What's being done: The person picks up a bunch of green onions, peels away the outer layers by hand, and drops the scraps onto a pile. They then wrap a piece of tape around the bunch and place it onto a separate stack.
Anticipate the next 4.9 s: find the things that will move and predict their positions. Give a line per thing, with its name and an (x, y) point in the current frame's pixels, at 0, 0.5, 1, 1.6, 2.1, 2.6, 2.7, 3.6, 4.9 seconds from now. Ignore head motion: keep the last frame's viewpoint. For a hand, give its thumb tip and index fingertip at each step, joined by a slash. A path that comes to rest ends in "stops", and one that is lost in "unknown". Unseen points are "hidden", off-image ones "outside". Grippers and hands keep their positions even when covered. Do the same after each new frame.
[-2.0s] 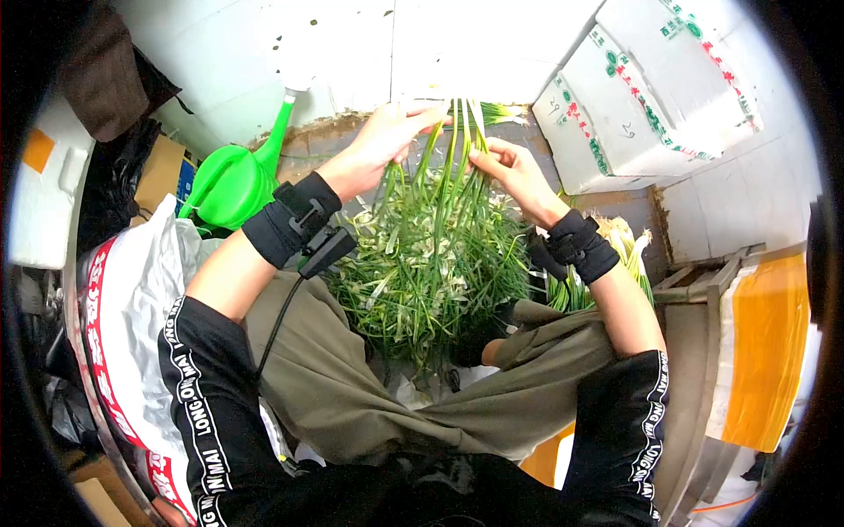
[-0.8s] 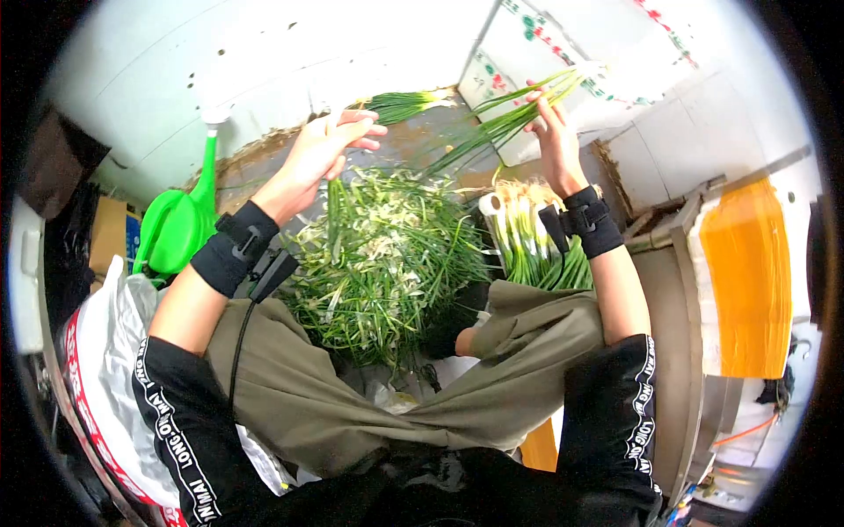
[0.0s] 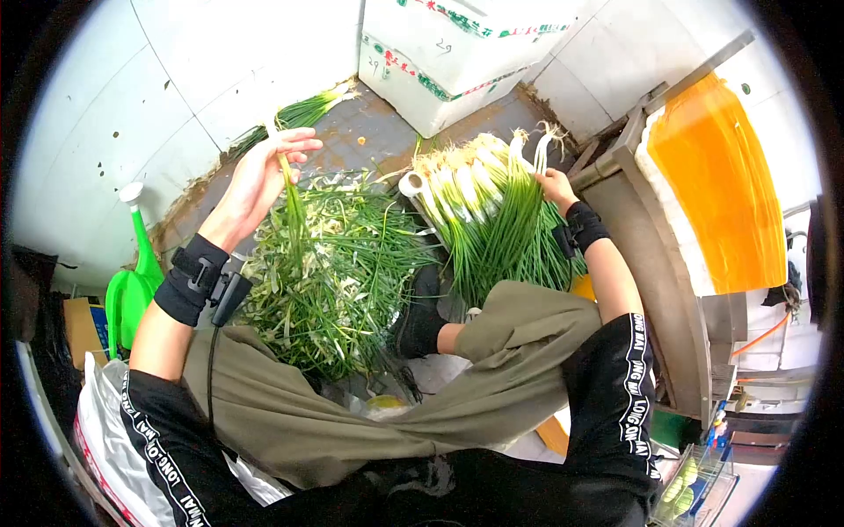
bunch of green onions: (289, 182) (292, 179) (213, 201) (190, 228) (213, 230) (212, 232) (211, 230) (229, 228) (212, 229)
left hand: (291, 137)/(312, 129) (280, 126)/(314, 125) (176, 173)/(207, 145) (188, 204)/(201, 195) (213, 209)/(224, 200) (206, 208)/(218, 208) (207, 209)/(216, 202) (235, 230)/(235, 212) (201, 201)/(212, 188)
right hand: (534, 170)/(534, 175) (487, 133)/(487, 125) (216, 206)/(222, 195) (180, 195)/(186, 174) (225, 148)/(234, 140) (290, 105)/(295, 93) (285, 152)/(283, 133) (242, 184)/(239, 173) (313, 201)/(304, 179)

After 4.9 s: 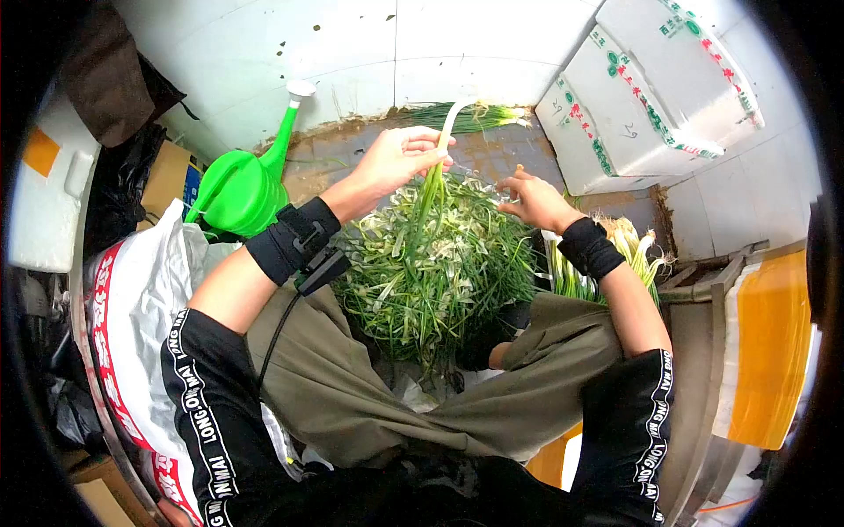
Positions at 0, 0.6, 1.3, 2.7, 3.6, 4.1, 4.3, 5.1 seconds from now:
bunch of green onions: (434, 178) (435, 173) (443, 176) (444, 186) (455, 173) (455, 174) (454, 175) (428, 161)
left hand: (447, 149)/(450, 142) (445, 135)/(449, 134) (448, 138)/(453, 133) (458, 165)/(462, 154) (454, 133)/(459, 127) (455, 132)/(462, 131) (453, 132)/(462, 132) (417, 110)/(428, 110)
right hand: (505, 206)/(504, 182) (477, 222)/(471, 200) (449, 180)/(456, 172) (515, 177)/(525, 167) (463, 169)/(462, 162) (463, 174)/(460, 169) (463, 172)/(460, 170) (493, 232)/(486, 208)

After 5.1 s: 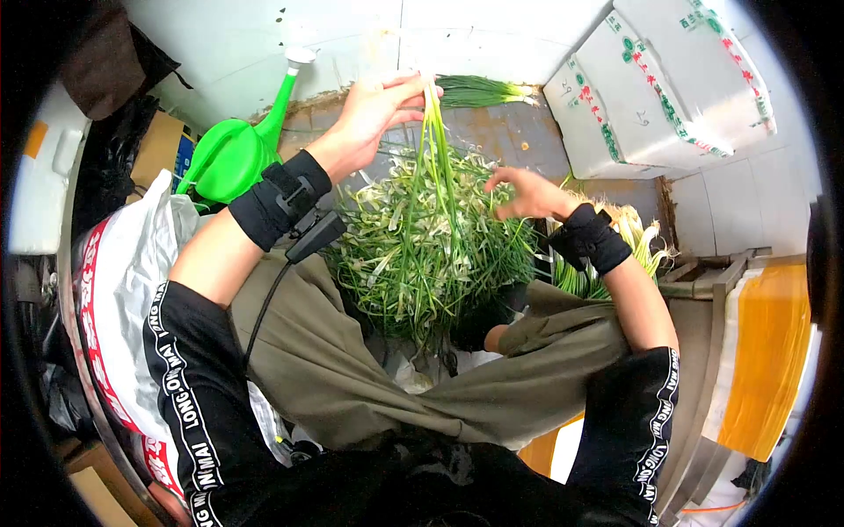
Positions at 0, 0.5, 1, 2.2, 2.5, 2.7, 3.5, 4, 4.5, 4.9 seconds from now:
bunch of green onions: (434, 129) (469, 161) (505, 160) (596, 192) (611, 187) (601, 184) (554, 186) (554, 173) (558, 165) (538, 151)
small handful of green onions: hidden hidden (637, 266) (649, 224) hidden hidden hidden hidden hidden hidden
handful of green onions: hidden hidden hidden hidden hidden (687, 268) (630, 269) (641, 229) hidden hidden
left hand: (425, 75)/(436, 76) (488, 126)/(495, 131) (537, 138)/(545, 137) (617, 171)/(617, 176) (625, 167)/(628, 164) (615, 158)/(619, 160) (576, 169)/(577, 167) (578, 154)/(577, 149) (567, 136)/(570, 116) (544, 113)/(551, 94)
right hand: (498, 209)/(491, 184) (505, 120)/(498, 115) (662, 216)/(663, 221) (668, 208)/(657, 195) (644, 165)/(636, 151) (632, 163)/(627, 145) (632, 240)/(644, 248) (639, 192)/(645, 182) (573, 140)/(587, 119) (550, 128)/(570, 106)

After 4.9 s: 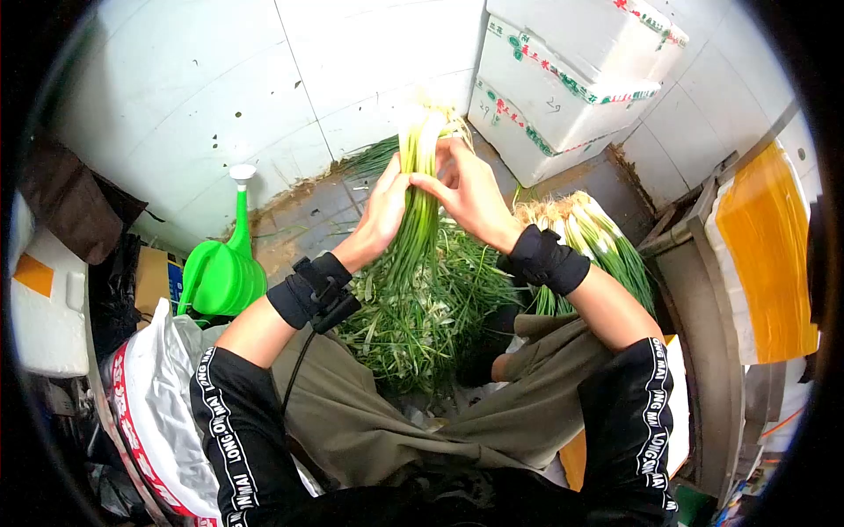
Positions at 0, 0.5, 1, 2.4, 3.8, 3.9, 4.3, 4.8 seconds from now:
bunch of green onions: (421, 198) (418, 222) (403, 223) (355, 221) (328, 237) stops
white tape roll: hidden hidden hidden (480, 217) (346, 193) stops
left hand: (411, 164)/(419, 141) (439, 201)/(442, 179) (428, 204)/(425, 194) (373, 201)/(370, 197) (323, 194)/(323, 184) (327, 195)/(325, 184) (336, 199)/(322, 181) (337, 200)/(325, 181)
right hand: (416, 176)/(434, 144) (419, 152)/(421, 160) (408, 143)/(404, 150) (486, 221)/(490, 213) (359, 208)/(369, 202) (362, 200)/(369, 203) (365, 199)/(364, 202) (368, 201)/(370, 206)

